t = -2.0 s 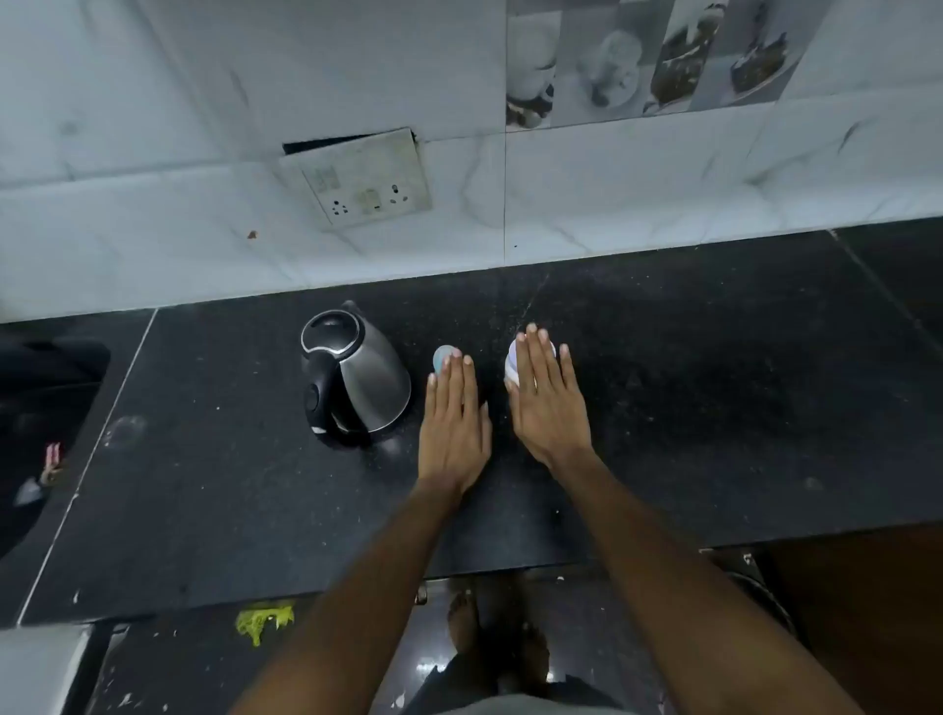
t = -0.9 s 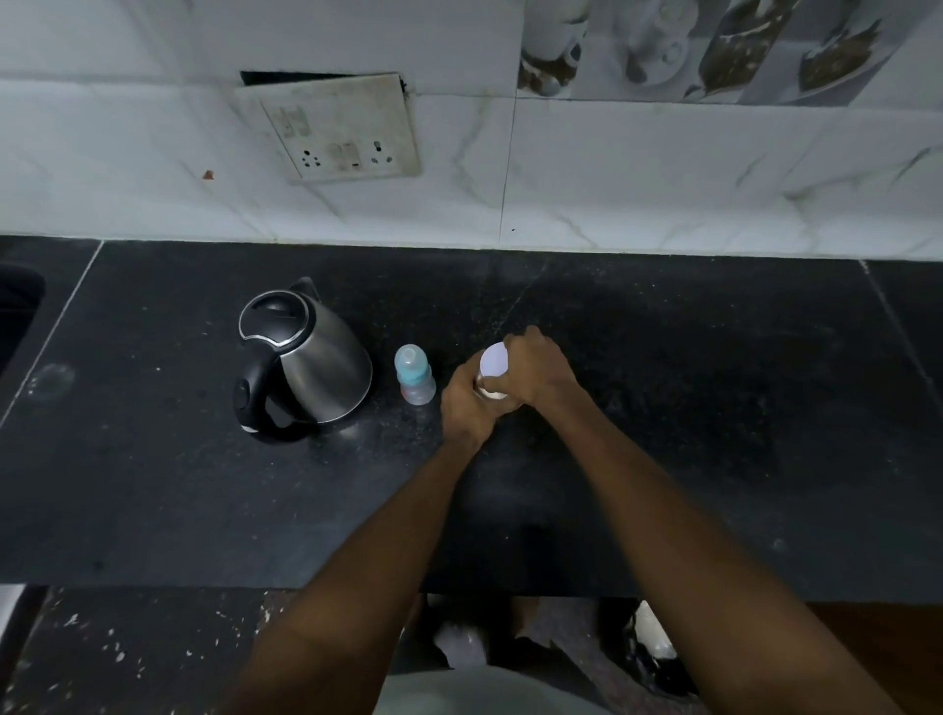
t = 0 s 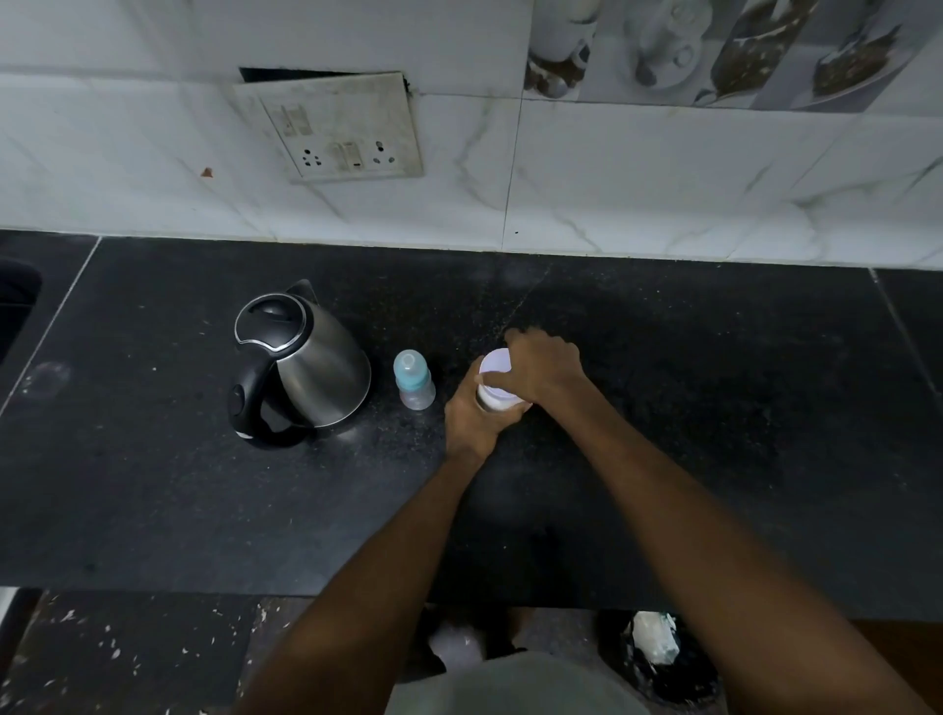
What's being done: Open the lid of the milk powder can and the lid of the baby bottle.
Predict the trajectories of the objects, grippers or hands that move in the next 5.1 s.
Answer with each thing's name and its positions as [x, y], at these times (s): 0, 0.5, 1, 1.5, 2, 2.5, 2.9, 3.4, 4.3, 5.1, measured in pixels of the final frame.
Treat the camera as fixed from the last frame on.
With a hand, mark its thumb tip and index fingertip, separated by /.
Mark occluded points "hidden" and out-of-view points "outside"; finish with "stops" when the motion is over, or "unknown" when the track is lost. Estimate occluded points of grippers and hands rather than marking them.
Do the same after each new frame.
lavender round lid: [501, 369] [496, 376] [498, 375] [499, 372] [499, 372] [498, 372] [494, 377] [498, 371] [567, 400] [564, 411]
right hand: [480, 378]/[510, 335] [503, 405]/[468, 351] [495, 397]/[486, 347] [480, 379]/[517, 349] [480, 374]/[516, 349] [474, 384]/[504, 340] [498, 405]/[471, 349] [497, 401]/[482, 347] [553, 432]/[586, 378] [557, 448]/[581, 375]

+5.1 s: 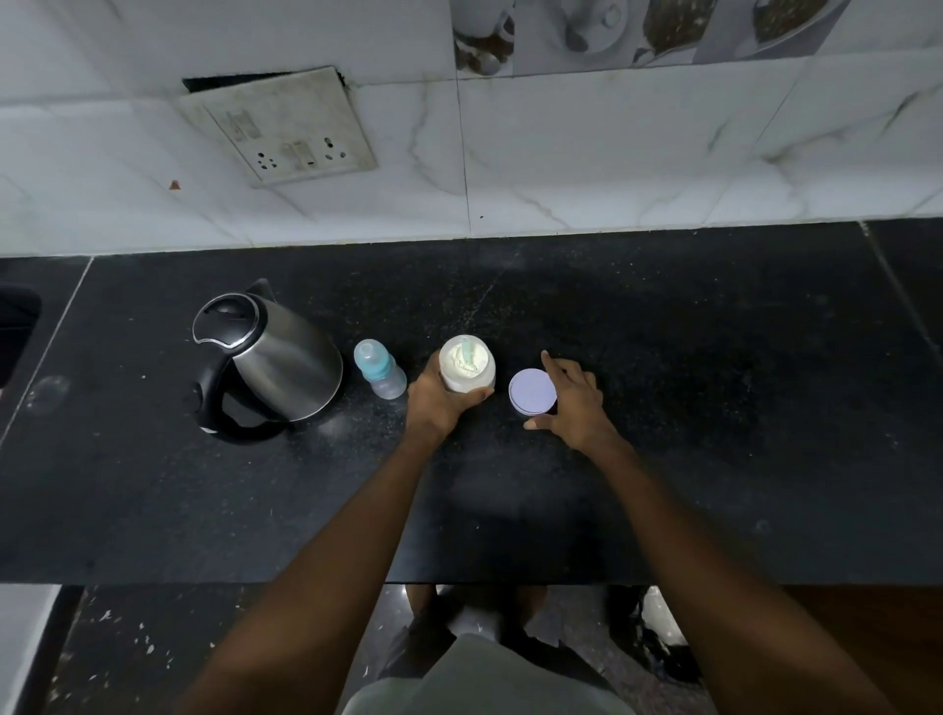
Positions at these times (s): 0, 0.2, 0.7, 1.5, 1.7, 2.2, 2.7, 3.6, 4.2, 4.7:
clear baby bottle: [387, 383] [387, 383] [381, 382] [378, 404] [376, 408] [381, 410] [383, 402] [379, 414] stops
clear bottle cap: [370, 354] [370, 354] [370, 354] [357, 378] [353, 385] [359, 388] [332, 332] [387, 363] stops
teal bottle ring with nipple: [377, 367] [377, 367] [377, 367] [359, 387] [358, 394] [364, 396] [372, 385] [372, 395] [371, 397] [355, 395]
left hand: [491, 393]/[451, 353] [492, 391]/[415, 351] [381, 375]/[370, 380] [379, 408]/[366, 381] [382, 413]/[366, 389] [388, 416]/[375, 389] [396, 405]/[380, 380] [388, 421]/[374, 386] [390, 419]/[378, 390] [384, 427]/[379, 411]
right hand: [526, 427]/[548, 354] [514, 404]/[540, 335] [408, 326]/[404, 314] [349, 400]/[362, 373] [345, 411]/[359, 380] [355, 407]/[361, 387] [324, 355]/[327, 320] [386, 376]/[385, 350] [349, 378]/[363, 370] [351, 406]/[366, 380]

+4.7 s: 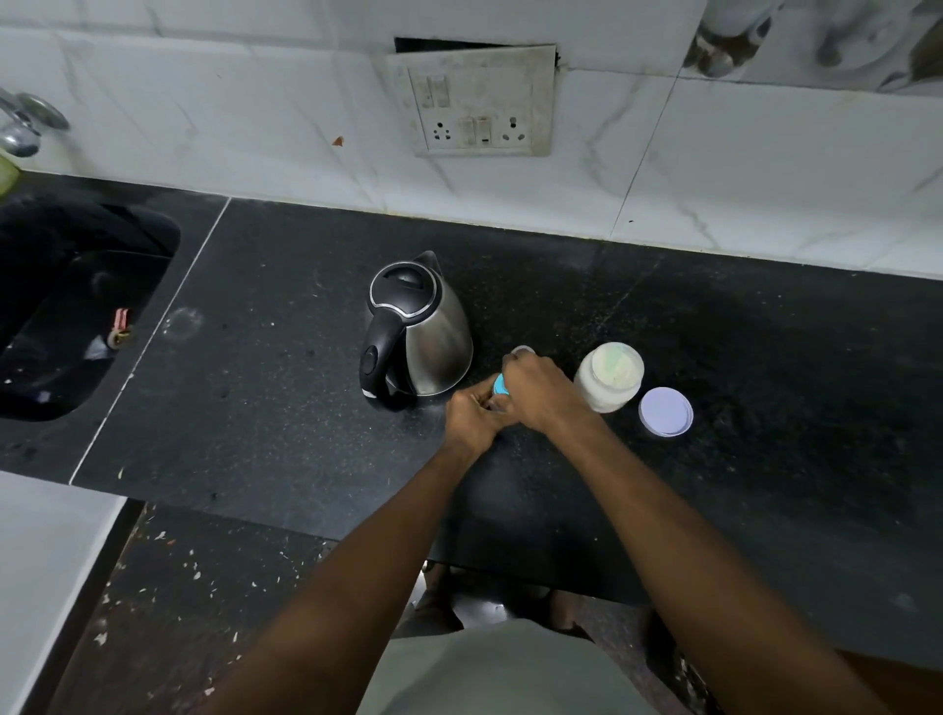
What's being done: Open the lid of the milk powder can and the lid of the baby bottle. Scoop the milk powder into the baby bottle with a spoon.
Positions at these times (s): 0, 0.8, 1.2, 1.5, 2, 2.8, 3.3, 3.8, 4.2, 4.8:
teal bottle ring with nipple: [504, 385] [505, 388] [503, 387] [501, 382] [521, 351] [507, 382] stops
left hand: [516, 421]/[513, 403] [516, 424]/[507, 390] [516, 422]/[507, 392] [518, 420]/[514, 393] [512, 432]/[502, 399] [508, 439]/[498, 401] [511, 438]/[496, 402] [530, 433]/[462, 378] [603, 406]/[558, 343] [649, 407]/[599, 352]
right hand: [500, 396]/[513, 371] [504, 404]/[494, 369] [500, 405]/[490, 375] [497, 396]/[509, 370] [511, 372]/[519, 334] [515, 398]/[505, 357] [537, 379]/[524, 357] [606, 334]/[605, 325] [668, 349]/[661, 345] [627, 353]/[626, 336]

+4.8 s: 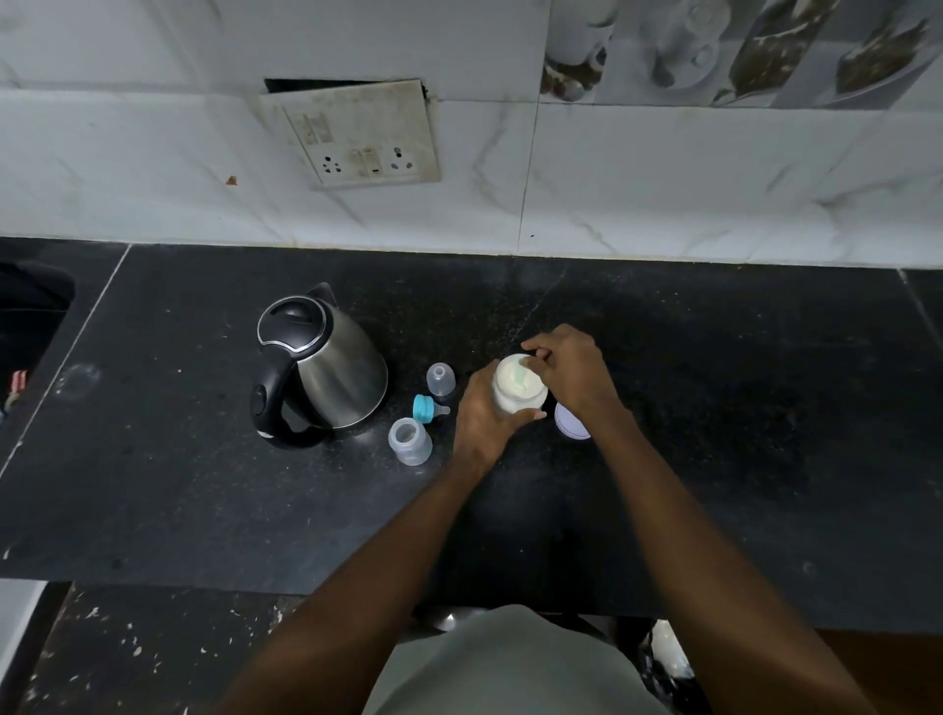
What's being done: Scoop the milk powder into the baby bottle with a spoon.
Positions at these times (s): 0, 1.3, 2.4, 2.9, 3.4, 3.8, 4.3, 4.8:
left hand: [549, 414]/[503, 365] [534, 415]/[504, 367] [530, 416]/[504, 368] [536, 416]/[512, 365] [530, 418]/[511, 365] [535, 428]/[475, 371] [513, 426]/[477, 388] [517, 430]/[492, 395]
right hand: [527, 363]/[525, 347] [532, 370]/[533, 372] [512, 370]/[508, 372] [547, 367]/[547, 367] [541, 367]/[541, 369] [559, 373]/[555, 373] [561, 386]/[560, 385] [560, 386]/[560, 385]

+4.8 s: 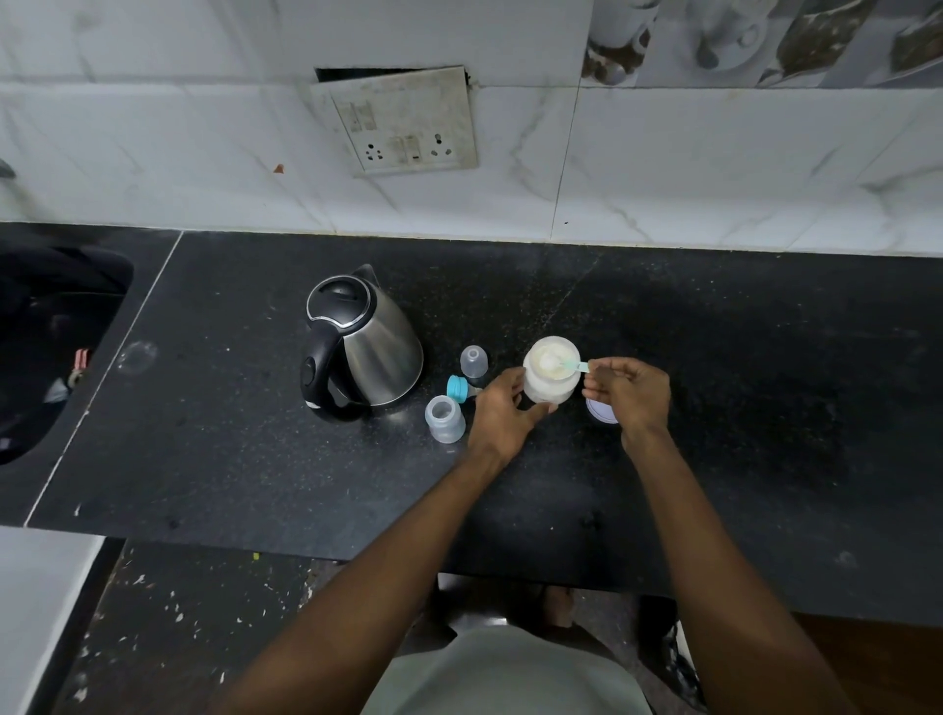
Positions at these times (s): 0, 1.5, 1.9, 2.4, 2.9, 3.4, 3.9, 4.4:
pale green measuring scoop: [569, 366] [453, 384] [459, 393] [462, 401] [456, 400] [448, 405] stops
left hand: [551, 409]/[527, 375] [467, 439]/[433, 396] [465, 426]/[442, 392] [462, 427]/[443, 392] [464, 428]/[444, 392] [463, 427]/[442, 393] [463, 425]/[447, 396] [460, 428]/[449, 398]
right hand: [594, 367]/[594, 367] [484, 386]/[481, 384] [490, 395]/[487, 391] [491, 398]/[488, 397] [483, 391]/[483, 390] [471, 406]/[467, 398] [475, 435]/[469, 429] [476, 440]/[479, 440]

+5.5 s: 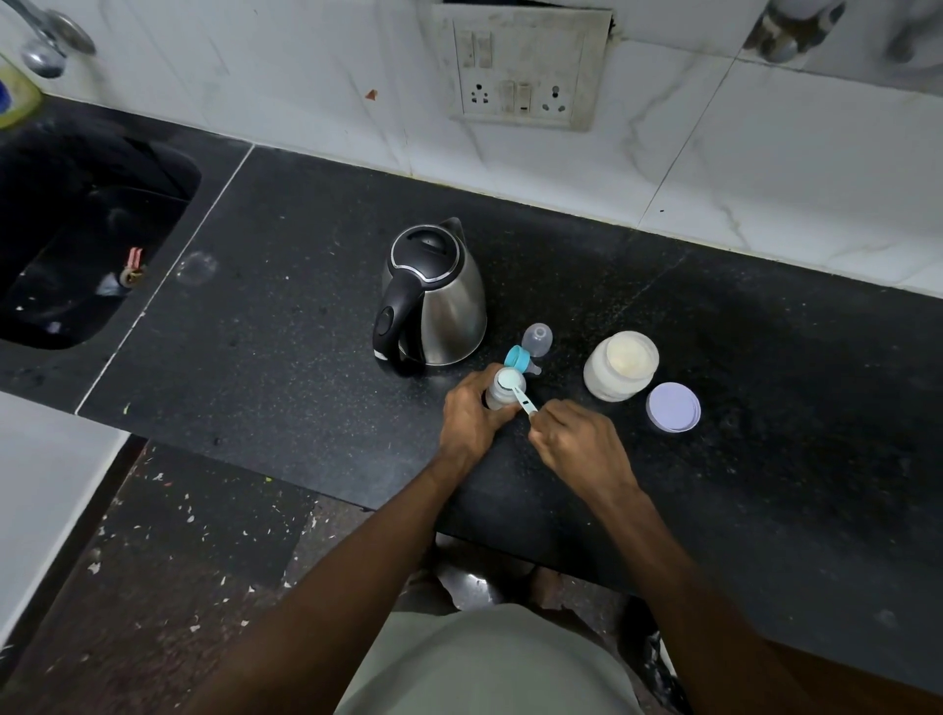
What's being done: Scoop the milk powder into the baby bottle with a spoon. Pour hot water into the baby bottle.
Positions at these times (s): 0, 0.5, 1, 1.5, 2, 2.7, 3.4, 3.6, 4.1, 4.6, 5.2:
pale green measuring scoop: [519, 394] [519, 391] [532, 379] [616, 338] [655, 351] [627, 363] stops
left hand: [520, 407]/[512, 374] [521, 406]/[512, 375] [524, 404]/[512, 371] [526, 399]/[506, 377] [568, 376]/[522, 322] [574, 377]/[547, 339] [552, 367]/[538, 338] [530, 355]/[515, 327] [437, 312]/[435, 310] [326, 259]/[351, 294] [359, 276]/[371, 273]
right hand: [541, 427]/[544, 427] [543, 418]/[548, 427] [554, 404]/[558, 402] [653, 366]/[650, 362] [688, 358]/[683, 352] [643, 361]/[652, 353] [670, 330]/[665, 323] [633, 308]/[633, 296] [483, 302]/[479, 303] [404, 311]/[407, 327] [373, 354]/[371, 341]

